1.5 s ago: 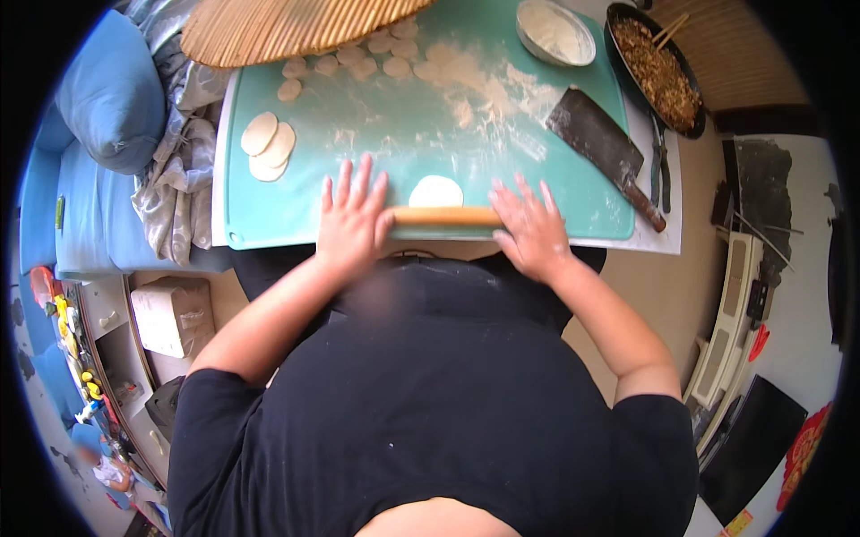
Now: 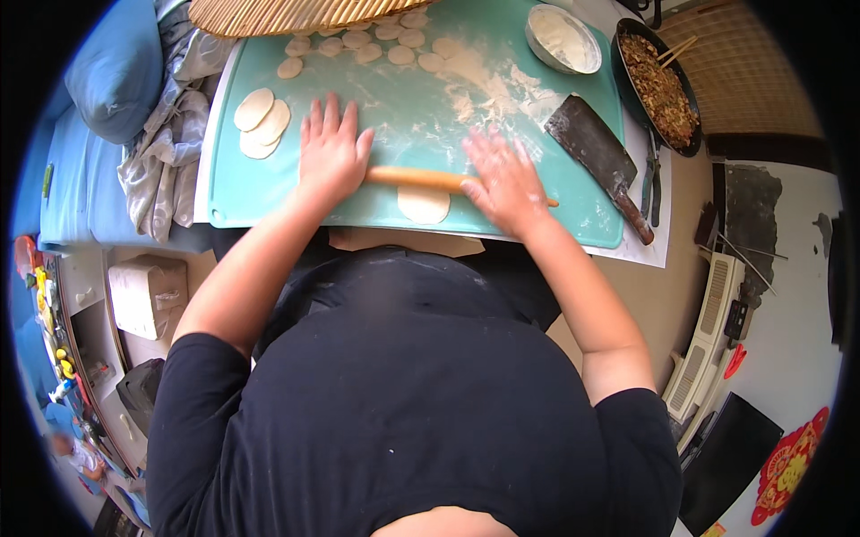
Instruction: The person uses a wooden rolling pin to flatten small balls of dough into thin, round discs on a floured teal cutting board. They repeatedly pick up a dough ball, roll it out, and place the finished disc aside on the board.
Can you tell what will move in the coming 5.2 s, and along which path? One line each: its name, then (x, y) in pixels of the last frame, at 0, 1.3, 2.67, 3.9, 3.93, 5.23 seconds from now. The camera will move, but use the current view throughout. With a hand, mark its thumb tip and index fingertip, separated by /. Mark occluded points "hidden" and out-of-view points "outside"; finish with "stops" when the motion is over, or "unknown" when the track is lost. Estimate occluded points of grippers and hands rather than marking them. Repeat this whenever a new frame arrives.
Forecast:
wooden rolling pin: (433, 180) (448, 188) (482, 134) (432, 185) (431, 189) (437, 181)
round dough disc: (423, 200) (280, 120) (274, 115) stops
left hand: (366, 134)/(350, 103) (267, 113)/(270, 100) (405, 112)/(412, 94) (382, 160)/(378, 124) (378, 159)/(373, 124) (374, 146)/(365, 112)
right hand: (465, 187)/(468, 145) (501, 205)/(506, 187) (521, 186)/(540, 175) (460, 194)/(468, 158) (457, 196)/(463, 159) (469, 194)/(470, 154)

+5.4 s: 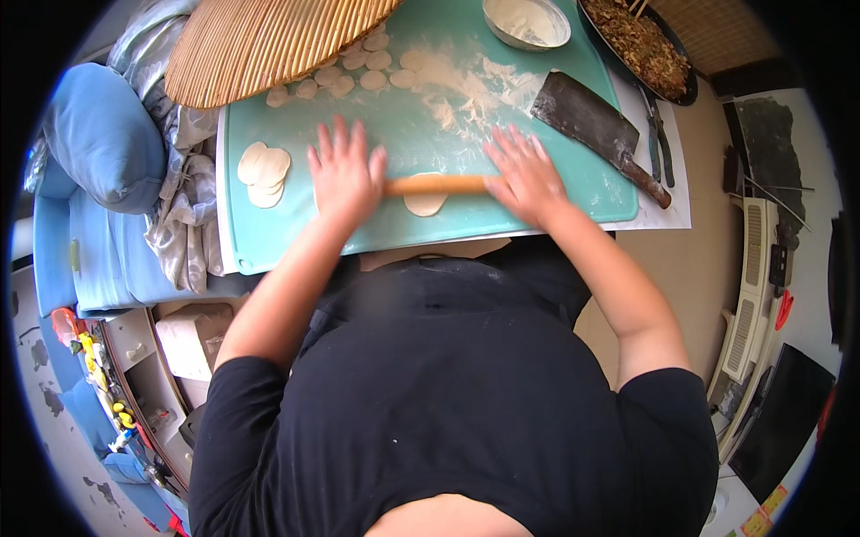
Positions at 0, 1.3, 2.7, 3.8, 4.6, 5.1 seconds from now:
wooden rolling pin: (438, 184) (443, 207) (437, 207) (433, 186) (460, 219) (444, 200)
left hand: (377, 158)/(357, 128) (387, 174)/(367, 143) (379, 188)/(358, 158) (376, 159)/(356, 132) (421, 185)/(413, 173) (389, 166)/(381, 137)
right hand: (486, 181)/(485, 143) (485, 201)/(480, 163) (487, 201)/(479, 161) (484, 180)/(482, 140) (505, 221)/(501, 203) (493, 206)/(487, 182)

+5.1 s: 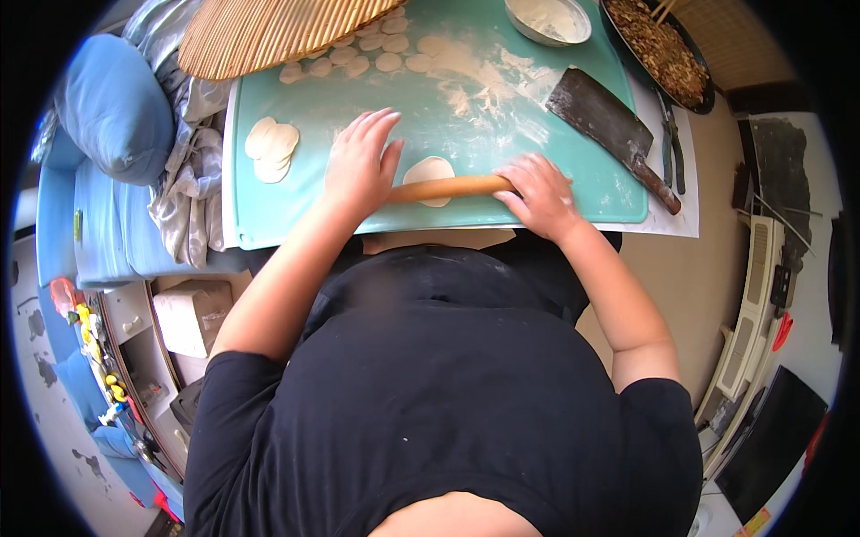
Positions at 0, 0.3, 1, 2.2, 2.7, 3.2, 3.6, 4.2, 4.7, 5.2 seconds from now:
wooden rolling pin: (454, 187) (435, 153) (460, 214) (538, 87) (529, 87) (530, 87) (495, 113) (449, 190) (448, 191) (441, 161)
round dough disc: (429, 180) (429, 180) (427, 191) (271, 138) stops
round dough disc: hidden hidden hidden hidden (438, 137) (428, 131) (429, 152) (430, 187) stops
left hand: (400, 148)/(395, 118) (380, 125)/(366, 95) (420, 189)/(412, 178) (445, 125)/(429, 86) (426, 135)/(433, 117) (416, 141)/(412, 130) (425, 197)/(441, 159) (386, 185)/(375, 144) (386, 173)/(379, 140) (383, 133)/(361, 102)
right hand: (503, 196)/(499, 172) (472, 143)/(482, 104) (504, 214)/(495, 201) (568, 152)/(581, 136) (563, 147)/(577, 134) (562, 145)/(574, 133) (540, 156)/(554, 140) (480, 200)/(479, 156) (481, 196)/(474, 159) (481, 153)/(475, 121)

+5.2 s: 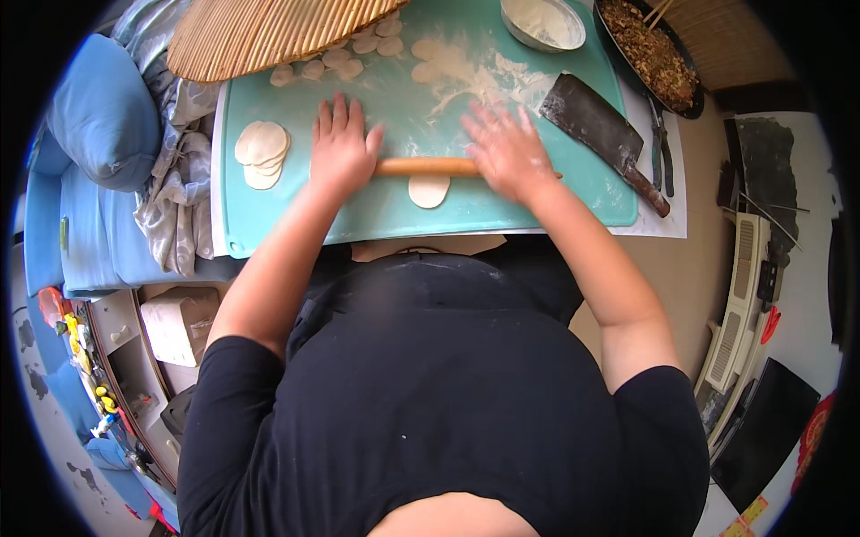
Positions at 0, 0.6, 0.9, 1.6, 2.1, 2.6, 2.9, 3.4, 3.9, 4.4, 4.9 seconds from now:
wooden rolling pin: (435, 166) (449, 202) (440, 169) (437, 194) (433, 174) (432, 175) (431, 199) (432, 177) (438, 173) (442, 189) (442, 206)
left hand: (378, 138)/(356, 106) (391, 176)/(375, 140) (389, 139)/(361, 108) (383, 169)/(359, 133) (373, 137)/(349, 105) (367, 137)/(344, 109) (373, 174)/(357, 141) (375, 143)/(353, 114) (383, 138)/(360, 109) (386, 154)/(367, 122) (378, 174)/(364, 140)
right hand: (475, 159)/(470, 127) (493, 200)/(492, 158) (493, 166)/(496, 128) (493, 199)/(491, 157) (489, 176)/(489, 134) (486, 176)/(489, 139) (487, 208)/(483, 167) (482, 179)/(482, 139) (489, 174)/(490, 134) (496, 190)/(496, 151) (498, 213)/(498, 170)

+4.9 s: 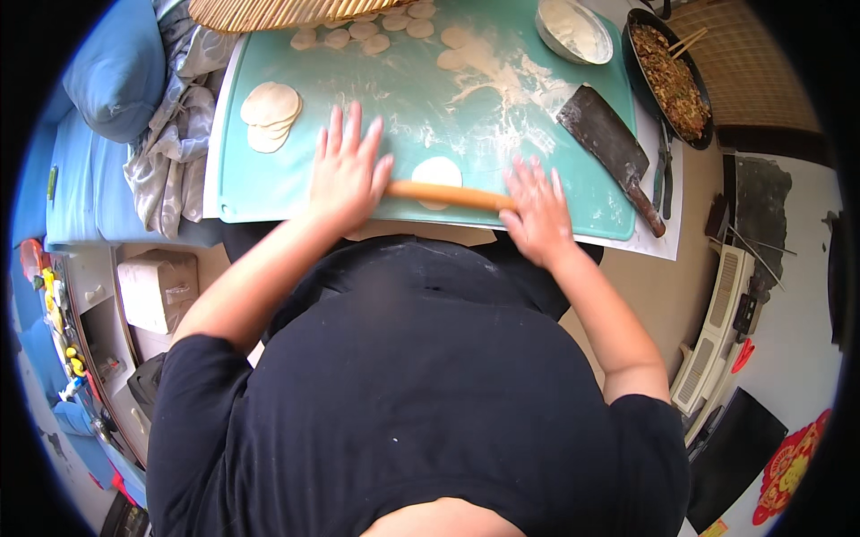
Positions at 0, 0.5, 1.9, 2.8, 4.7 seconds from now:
wooden rolling pin: (446, 195) (444, 208) (449, 204) (452, 194) (515, 115)
round dough disc: (437, 181) (437, 181) (439, 181) (289, 104) (273, 103)
left hand: (386, 153)/(377, 116) (385, 175)/(380, 137) (427, 174)/(419, 162) (285, 91)/(284, 80) (441, 172)/(468, 136)
right hand: (501, 209)/(507, 167) (495, 224)/(496, 183) (507, 215)/(511, 195) (518, 208)/(525, 190) (547, 177)/(561, 166)

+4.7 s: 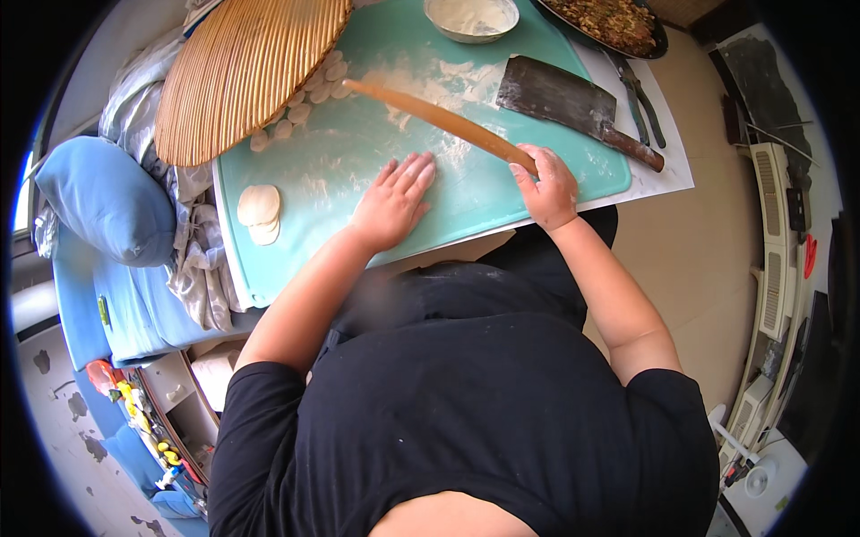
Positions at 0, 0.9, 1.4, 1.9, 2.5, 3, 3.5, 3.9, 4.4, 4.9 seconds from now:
wooden rolling pin: (454, 124) (420, 178) (437, 210) (433, 209) (437, 188) (448, 212) (442, 219) (442, 221) (431, 201) (425, 182)
left hand: (418, 203)/(426, 162) (368, 173)/(347, 145) (385, 217)/(364, 183) (372, 202)/(351, 172) (378, 169)/(353, 143) (392, 204)/(369, 172) (391, 211)/(365, 178) (394, 210)/(366, 179) (375, 176)/(347, 154) (365, 153)/(337, 133)
right hand: (511, 166)/(521, 150) (464, 169)/(456, 135) (478, 200)/(465, 162) (473, 195)/(462, 157) (489, 178)/(485, 139) (496, 206)/(487, 166) (493, 215)/(477, 177) (491, 219)/(477, 181) (482, 190)/(468, 156) (474, 164)/(463, 131)

